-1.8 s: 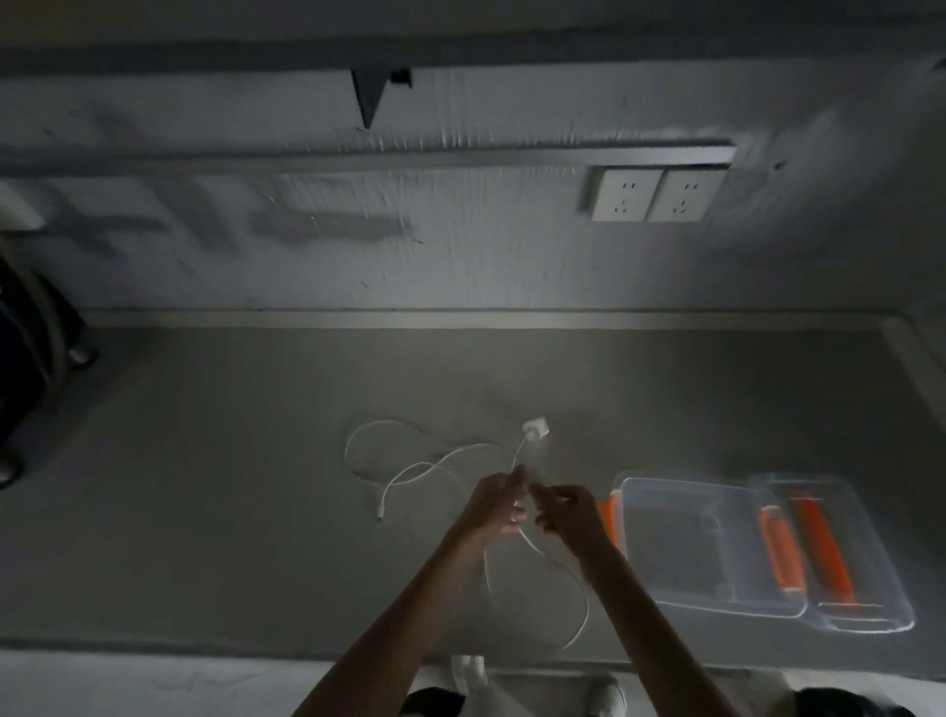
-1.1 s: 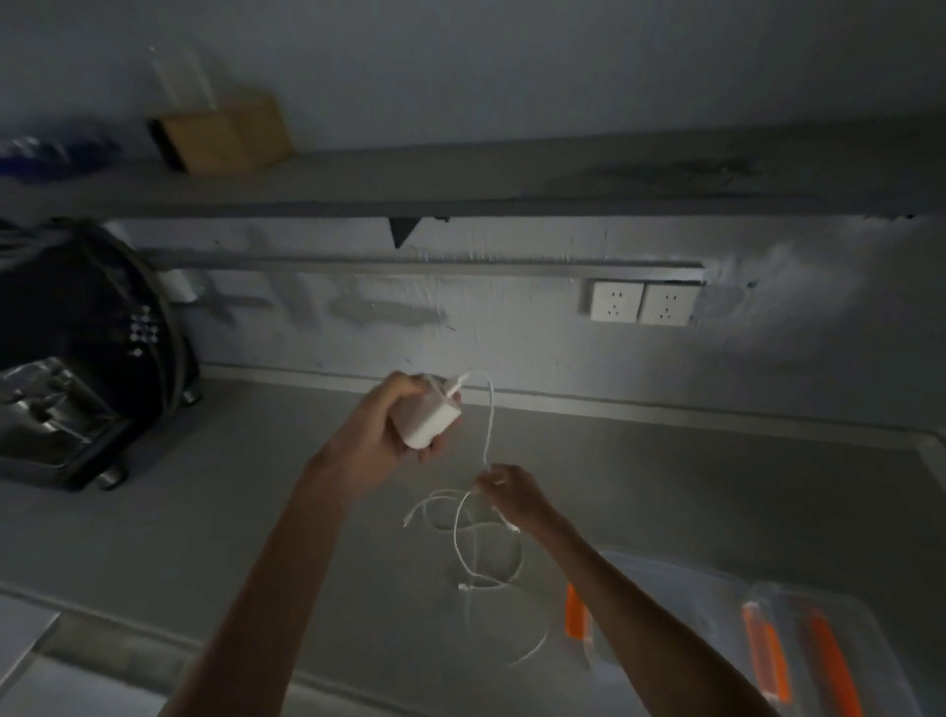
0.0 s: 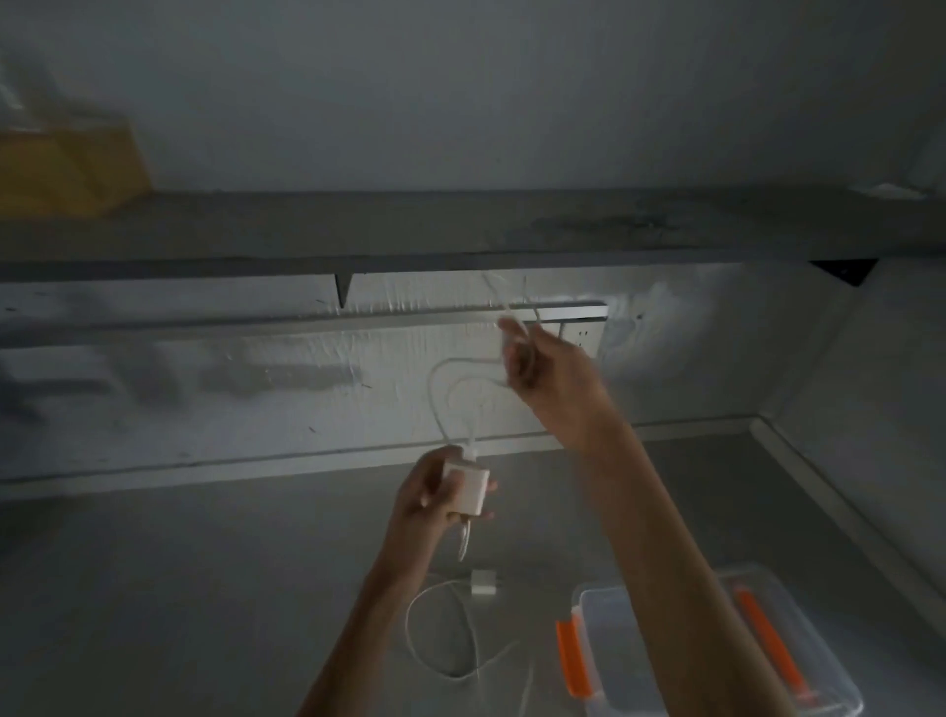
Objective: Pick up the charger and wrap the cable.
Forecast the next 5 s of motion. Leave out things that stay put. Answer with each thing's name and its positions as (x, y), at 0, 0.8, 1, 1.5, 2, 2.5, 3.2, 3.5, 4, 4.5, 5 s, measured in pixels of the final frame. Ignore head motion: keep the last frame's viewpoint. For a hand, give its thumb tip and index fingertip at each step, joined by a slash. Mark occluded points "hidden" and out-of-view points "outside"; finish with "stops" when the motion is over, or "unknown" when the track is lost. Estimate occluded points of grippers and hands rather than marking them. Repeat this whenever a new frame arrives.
larger white charger with cable: (466, 488) (491, 529) (494, 525) (452, 424) (620, 473) (537, 375) (629, 440) (559, 396) (545, 409) (638, 493) (536, 429)
left hand: (467, 476)/(465, 463) (484, 508)/(479, 498) (500, 506)/(485, 496) (450, 432)/(444, 423) (594, 477)/(607, 449) (532, 379)/(535, 363) (619, 439)/(634, 420) (562, 397)/(574, 374) (531, 416)/(531, 406) (614, 493)/(621, 462) (533, 439)/(534, 410)
right hand: (522, 336)/(500, 336) (496, 477)/(469, 461) (494, 459)/(477, 442) (521, 630)/(489, 609) (611, 357)/(597, 348) (553, 477)/(528, 499) (606, 341)/(598, 352) (567, 450)/(550, 488) (606, 535)/(573, 503) (655, 411)/(637, 408) (558, 459)/(538, 470)

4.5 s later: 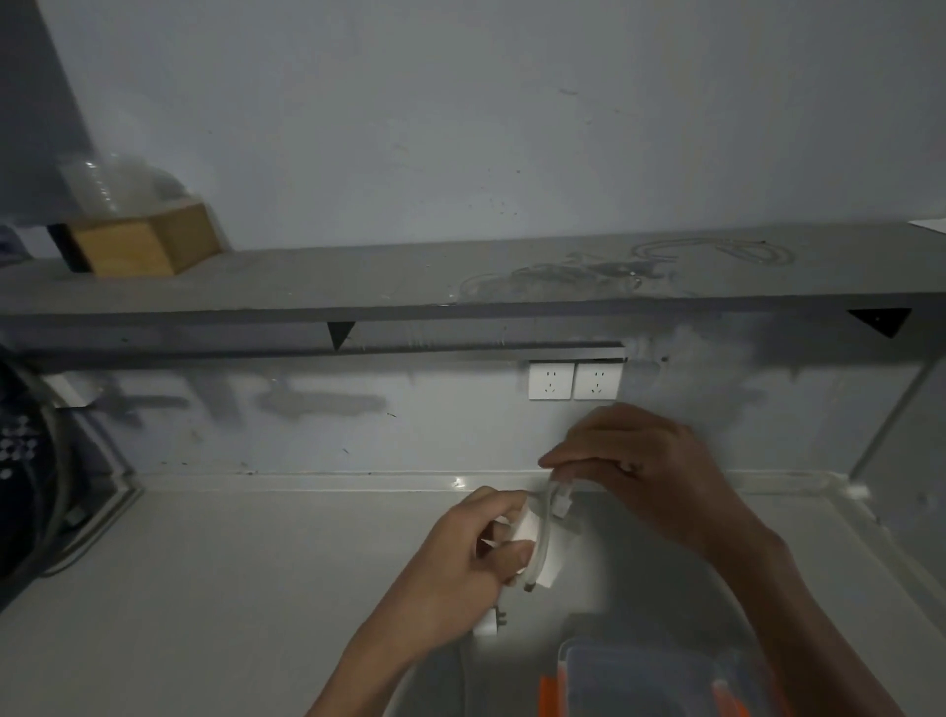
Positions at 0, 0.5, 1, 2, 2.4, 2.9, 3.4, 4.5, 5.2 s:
larger white charger with cable: (542, 544) (461, 472) (455, 529) (425, 478) (438, 537) (407, 535) (406, 534) (389, 553) (406, 550)
left hand: (528, 542)/(545, 512) (453, 480)/(461, 453) (449, 537)/(457, 501) (418, 493)/(417, 460) (435, 547)/(441, 517) (411, 545)/(417, 514) (413, 531)/(414, 508) (405, 551)/(419, 554) (406, 548)/(420, 527)
right hand: (557, 464)/(544, 460) (486, 502)/(458, 511) (485, 551)/(475, 540) (469, 581)/(449, 546) (459, 543)/(453, 516) (437, 533)/(422, 516) (439, 538)/(426, 514) (405, 550)/(385, 527) (404, 507)/(395, 501)

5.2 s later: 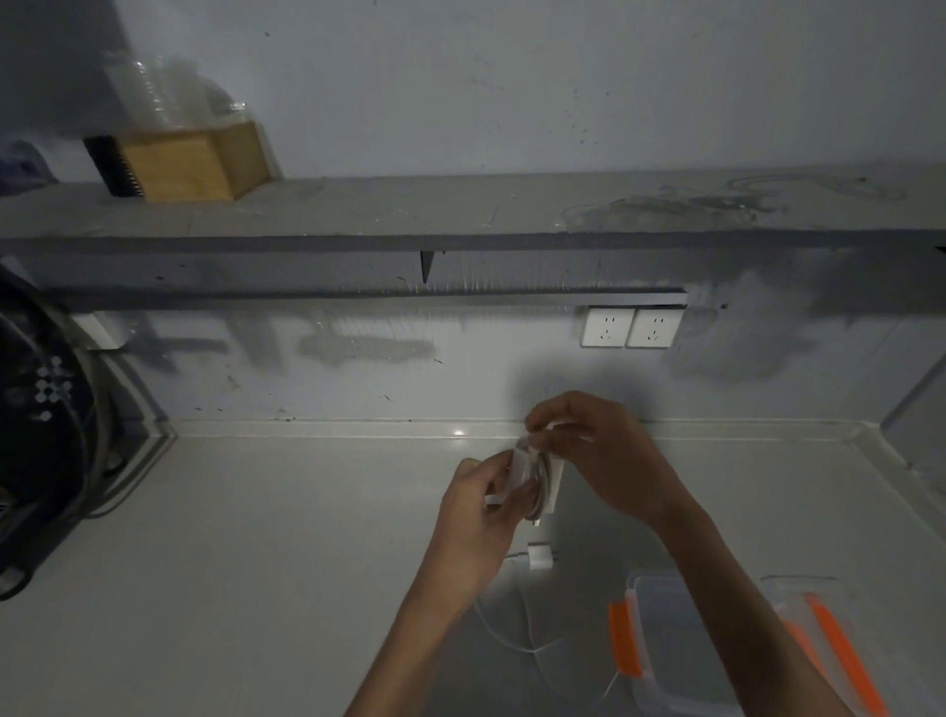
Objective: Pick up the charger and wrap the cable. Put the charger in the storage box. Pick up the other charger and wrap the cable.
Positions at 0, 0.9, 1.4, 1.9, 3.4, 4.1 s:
larger white charger with cable: (537, 482) (612, 514) (748, 516) (725, 613) (643, 626) (659, 622)
left hand: (531, 480)/(544, 461) (613, 532)/(601, 498) (740, 513)/(740, 498) (679, 607)/(627, 578) (637, 631)/(623, 632) (543, 562)/(531, 535)
right hand: (532, 440)/(529, 433) (633, 475)/(613, 476) (757, 532)/(756, 497) (738, 613)/(742, 619) (657, 619)/(672, 611) (581, 566)/(566, 554)

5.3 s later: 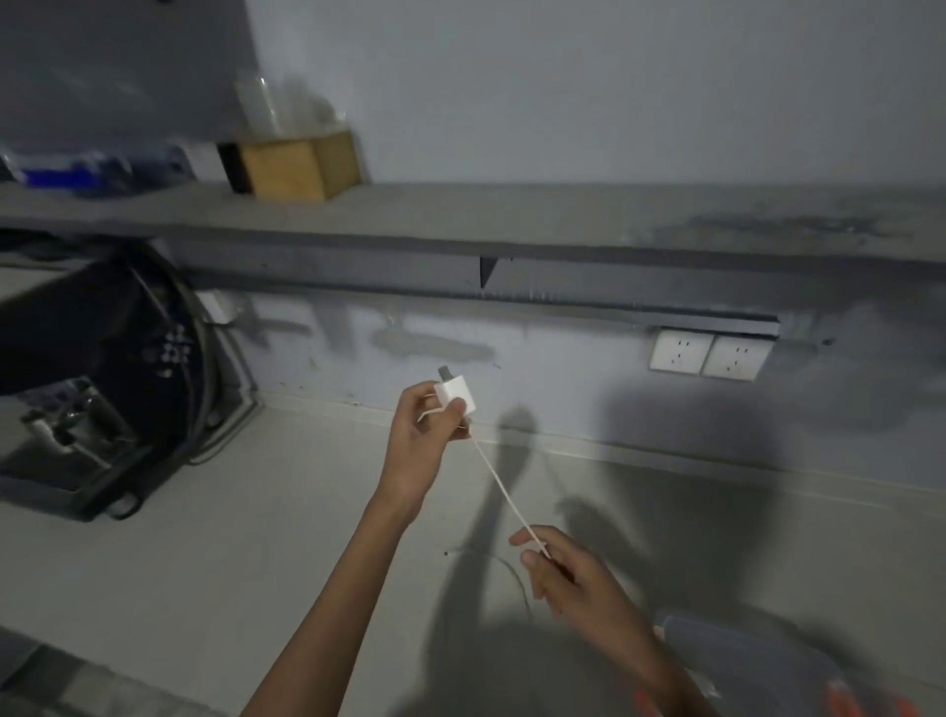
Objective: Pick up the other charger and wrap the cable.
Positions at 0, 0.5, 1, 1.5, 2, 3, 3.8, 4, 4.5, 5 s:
smaller white charger with cable: (455, 396) (574, 396) (674, 450) (645, 462) (540, 397) (508, 374) (544, 492) (521, 476) (548, 425) (664, 555)
left hand: (459, 404)/(446, 392) (588, 407)/(594, 355) (672, 465)/(681, 430) (654, 480)/(653, 442) (539, 401)/(524, 384) (510, 399)/(502, 370) (543, 521)/(544, 459) (517, 490)/(522, 454) (550, 429)/(535, 389) (644, 565)/(680, 513)
right hand: (527, 555)/(514, 550) (690, 391)/(668, 378) (687, 370)/(706, 353) (652, 433)/(639, 436) (571, 589)/(551, 559) (514, 566)/(486, 549) (564, 445)/(533, 436) (537, 471)/(508, 470) (585, 638)/(558, 578) (719, 481)/(702, 463)

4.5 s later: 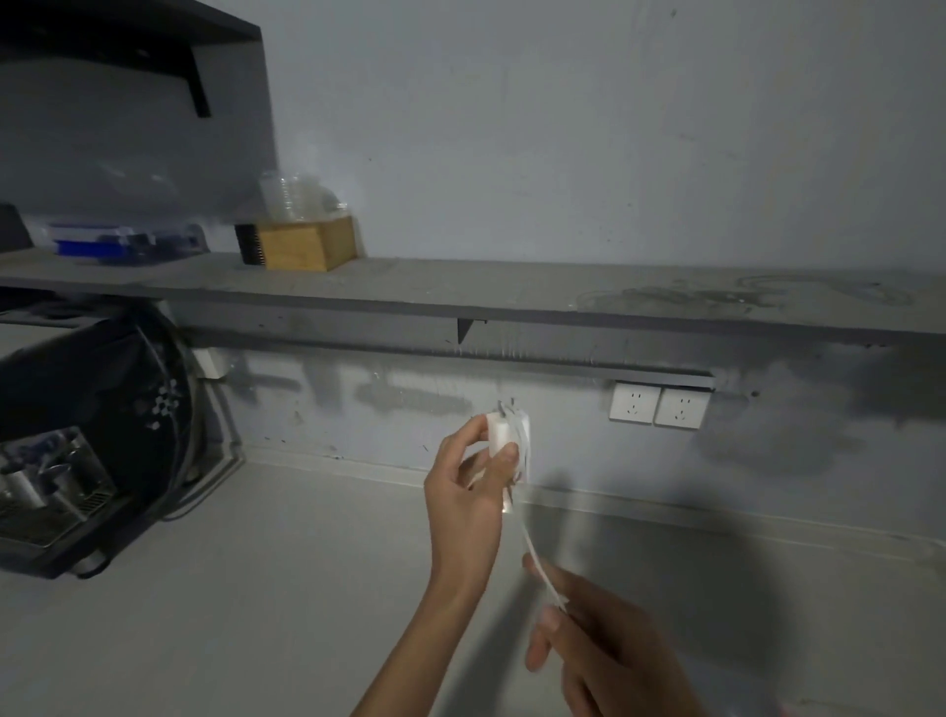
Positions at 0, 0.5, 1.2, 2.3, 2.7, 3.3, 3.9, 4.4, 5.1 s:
smaller white charger with cable: (508, 444) (588, 525) (594, 530) (565, 496) (601, 522) (567, 531) (525, 508) (576, 516) (599, 525)
left hand: (512, 449)/(499, 418) (578, 541)/(597, 491) (578, 544)/(591, 501) (572, 501)/(570, 474) (593, 537)/(607, 498) (563, 556)/(576, 501) (520, 476)/(535, 481) (569, 474)/(604, 495) (585, 473)/(626, 498)
right hand: (539, 610)/(517, 562) (620, 465)/(609, 455) (605, 477)/(604, 477) (634, 535)/(610, 519) (619, 474)/(614, 479) (589, 518)/(571, 505) (550, 519)/(542, 501) (623, 533)/(617, 529) (641, 527)/(635, 518)

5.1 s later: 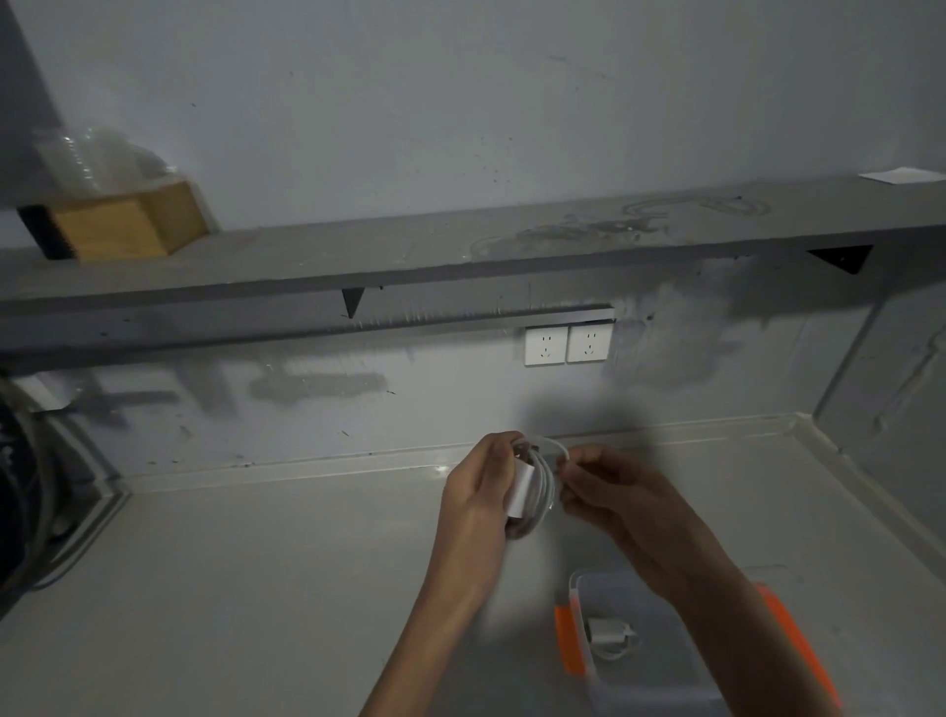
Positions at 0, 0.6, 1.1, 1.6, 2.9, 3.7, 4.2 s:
smaller white charger with cable: (526, 488) (504, 503) (593, 521) (768, 554) (775, 478) (676, 495) (706, 512)
left hand: (504, 438)/(548, 457) (477, 468)/(510, 462) (573, 486)/(592, 484) (758, 517)/(761, 511) (769, 458)/(759, 434) (687, 494)/(691, 464) (702, 496)/(683, 469)
right hand: (567, 479)/(560, 470) (530, 503)/(521, 503) (607, 528)/(596, 527) (781, 557)/(774, 560) (799, 487)/(783, 475) (709, 528)/(705, 529) (731, 457)/(714, 442)

